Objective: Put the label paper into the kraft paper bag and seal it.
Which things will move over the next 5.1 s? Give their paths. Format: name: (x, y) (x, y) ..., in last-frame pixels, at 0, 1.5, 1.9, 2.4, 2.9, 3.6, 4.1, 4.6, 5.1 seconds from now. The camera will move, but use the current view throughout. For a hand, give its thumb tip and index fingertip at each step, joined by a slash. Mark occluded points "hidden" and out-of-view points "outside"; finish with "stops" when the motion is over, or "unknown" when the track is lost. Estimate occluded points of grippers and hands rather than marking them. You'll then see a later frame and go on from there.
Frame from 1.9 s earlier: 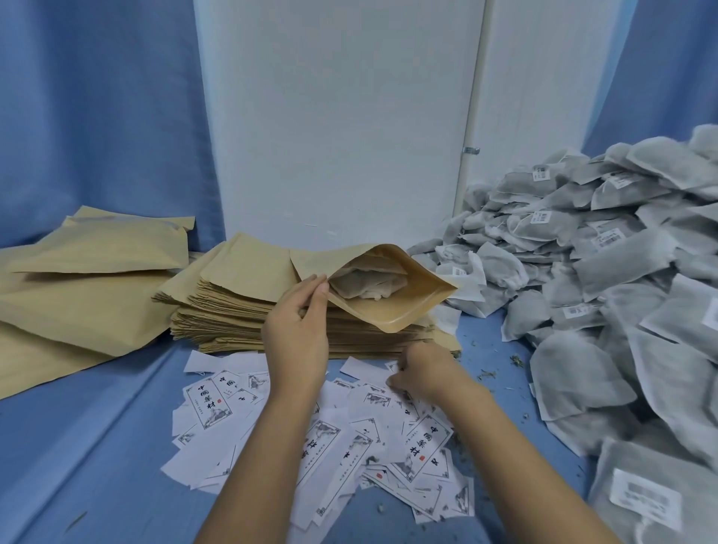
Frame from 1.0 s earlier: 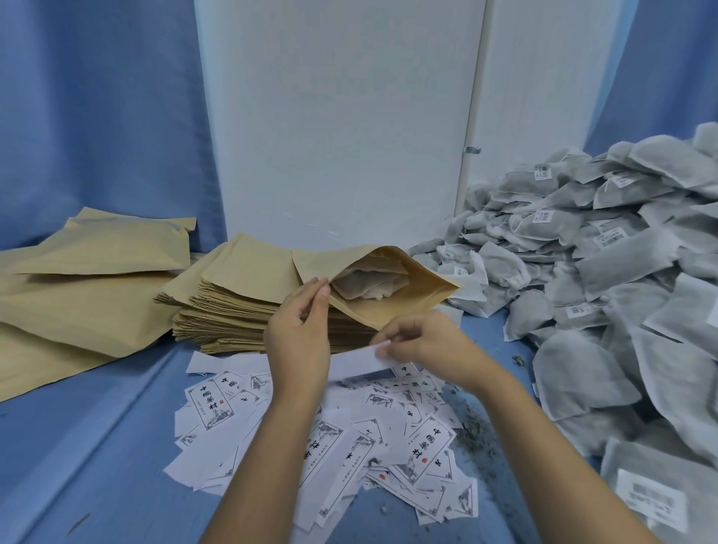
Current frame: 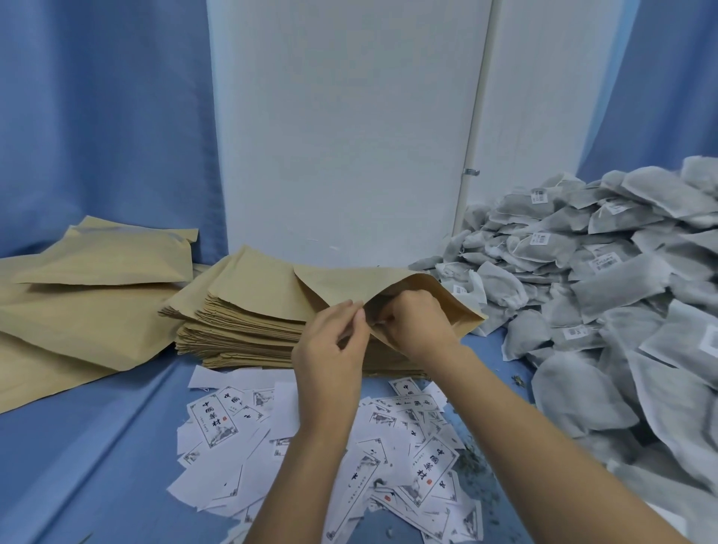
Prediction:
kraft paper bag: (376, 294) (385, 306) (386, 304) (382, 304) (380, 303) (364, 306) (341, 301) (323, 303) (313, 300)
left hand: (358, 314)/(360, 299) (359, 336)/(357, 348) (362, 335)/(364, 346) (353, 331)/(344, 339) (339, 327)/(334, 336) (357, 329)/(361, 339) (350, 331)/(352, 345) (345, 331)/(350, 346) (358, 342)/(359, 356)
right hand: (385, 319)/(380, 326) (368, 333)/(374, 345) (374, 328)/(384, 348) (383, 328)/(390, 342) (386, 334)/(391, 344) (390, 336)/(391, 345) (365, 336)/(370, 351) (381, 344)/(390, 356) (368, 351)/(377, 355)

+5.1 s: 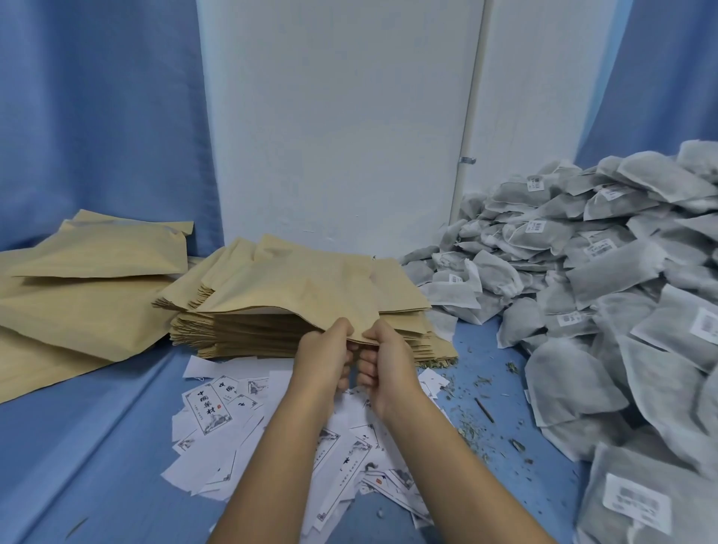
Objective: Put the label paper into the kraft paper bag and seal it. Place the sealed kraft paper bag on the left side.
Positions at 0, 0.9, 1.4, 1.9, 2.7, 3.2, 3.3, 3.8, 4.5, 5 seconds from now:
kraft paper bag: (305, 289) (317, 287) (325, 293) (344, 292) (374, 293) (335, 291) (321, 290) (309, 292) (240, 259) (80, 230)
left hand: (350, 331)/(351, 344) (318, 316)/(325, 336) (343, 327)/(345, 345) (326, 322)/(331, 337) (332, 326)/(326, 338) (278, 309)/(269, 327) (259, 307)/(254, 319) (228, 306)/(242, 313) (257, 304)/(248, 288) (109, 260)/(115, 257)
right hand: (361, 339)/(370, 343) (366, 330)/(374, 341) (359, 333)/(358, 342) (355, 326)/(363, 345) (349, 330)/(357, 345) (364, 322)/(371, 328) (368, 324)/(375, 330) (386, 317)/(375, 329) (316, 314)/(317, 302) (164, 257)/(172, 250)

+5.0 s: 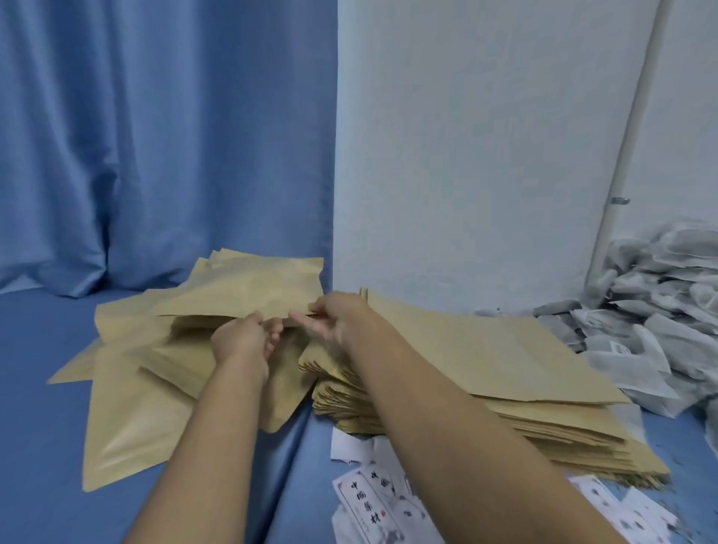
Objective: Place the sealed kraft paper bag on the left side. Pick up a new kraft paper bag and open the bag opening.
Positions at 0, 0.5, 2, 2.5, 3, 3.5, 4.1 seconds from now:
kraft paper bag: (245, 286) (220, 278) (268, 294) stops
kraft paper bag: (482, 351) (482, 351) (470, 284) (458, 346) (460, 346) (462, 346) (493, 330)
left hand: (259, 313)/(265, 311) (260, 303)/(236, 293) (520, 397)/(582, 357) (536, 432)/(554, 416) (536, 413)/(537, 407) (529, 416)/(545, 393) (534, 402)/(529, 371)
right hand: (309, 313)/(312, 302) (305, 309)/(302, 299) (544, 435)/(528, 389) (555, 456)/(576, 436) (540, 437)/(558, 429) (548, 420)/(533, 400) (547, 416)/(543, 386)

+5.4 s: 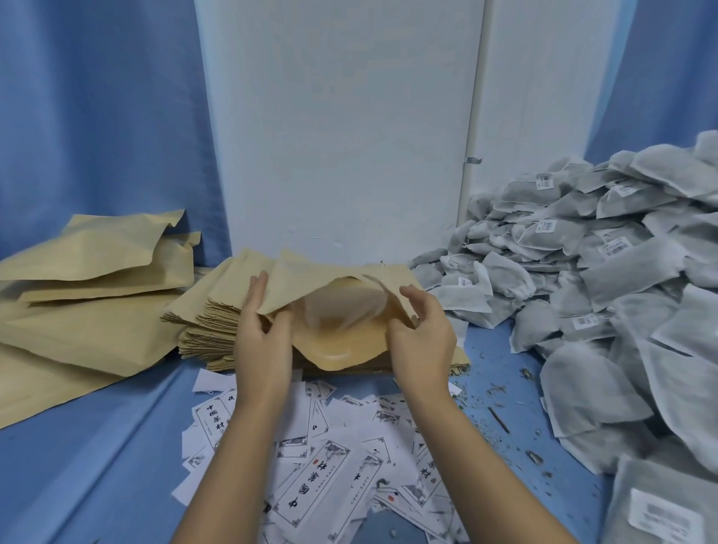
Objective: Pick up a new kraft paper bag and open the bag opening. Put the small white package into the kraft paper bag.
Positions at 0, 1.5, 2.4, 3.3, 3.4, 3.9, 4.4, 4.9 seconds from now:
kraft paper bag: (337, 308) (347, 308) (352, 296) (399, 249) (401, 249) (397, 254) (375, 248) (327, 255)
small white package: (461, 298) (461, 298) (461, 298) (461, 298) (461, 298) (461, 297) (477, 246) (394, 317)
left hand: (287, 305)/(260, 263) (284, 311)/(283, 279) (300, 291)/(302, 282) (351, 248)/(354, 252) (351, 250)/(357, 255) (343, 255)/(354, 261) (316, 252)/(322, 251) (293, 257)/(292, 247)
right hand: (395, 320)/(398, 286) (413, 326)/(417, 288) (452, 304)/(438, 289) (457, 302)/(450, 293) (452, 305)/(448, 306) (442, 338)/(434, 314) (477, 262)/(473, 279) (407, 305)/(385, 304)

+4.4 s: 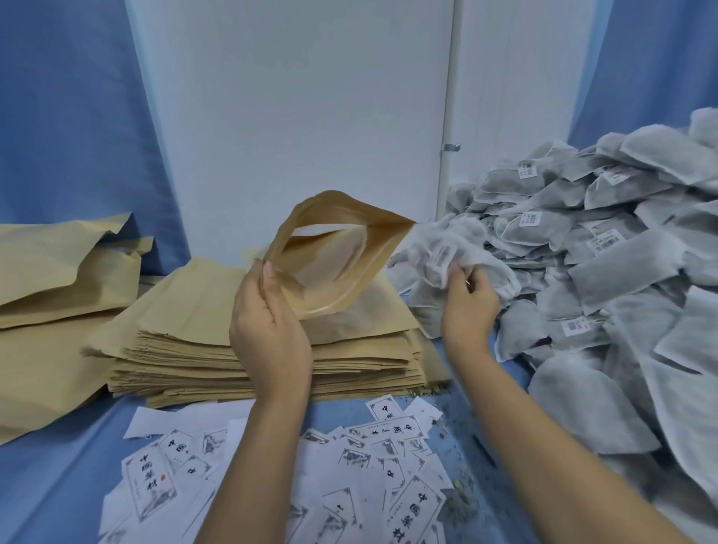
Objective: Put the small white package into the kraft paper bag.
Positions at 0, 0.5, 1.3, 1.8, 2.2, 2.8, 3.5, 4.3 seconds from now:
kraft paper bag: (334, 258) (274, 270) (311, 296) (328, 293) (364, 272) (371, 271) (370, 270) (302, 265)
small white package: (451, 258) (328, 382) (288, 309) (330, 287) (354, 275) (367, 271) (364, 271) (278, 271)
small white package: (426, 298) (426, 298) (426, 298) (426, 298) (426, 298) (439, 304) (442, 301) (345, 337)
left hand: (258, 269)/(271, 263) (229, 276)/(232, 261) (289, 304)/(286, 293) (303, 300)/(298, 287) (320, 271)/(314, 261) (318, 272)/(322, 266) (317, 273)/(324, 267) (250, 263)/(250, 254)
right hand: (455, 266)/(452, 286) (373, 327)/(349, 323) (348, 289)/(328, 306) (346, 287)/(326, 301) (450, 319)/(440, 309) (471, 313)/(465, 307) (446, 322)/(445, 298) (390, 290)/(362, 296)

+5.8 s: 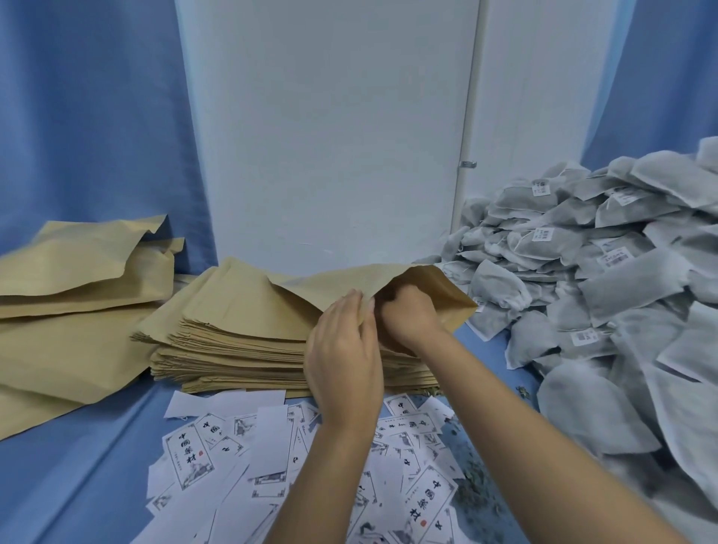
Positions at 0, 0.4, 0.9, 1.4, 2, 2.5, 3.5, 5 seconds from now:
kraft paper bag: (376, 294) (395, 283) (408, 278) (400, 275) (347, 290) (352, 299) (347, 315) (342, 323)
small white package: (500, 286) (500, 286) (494, 286) (476, 294) (364, 288) (358, 295) (343, 310) hidden
white paper label: hidden hidden hidden hidden hidden hidden (334, 444) (347, 342)
left hand: (370, 300)/(361, 293) (371, 273)/(369, 269) (376, 277)/(372, 269) (355, 273)/(355, 266) (330, 294)/(327, 281) (346, 305)/(339, 287) (300, 307)/(306, 286) (299, 321)/(305, 305)
right hand: (387, 302)/(380, 306) (488, 285)/(479, 288) (485, 305)/(490, 292) (496, 287)/(475, 291) (388, 267)/(369, 278) (361, 290)/(354, 294) (336, 423)/(339, 419) (358, 338)/(346, 339)

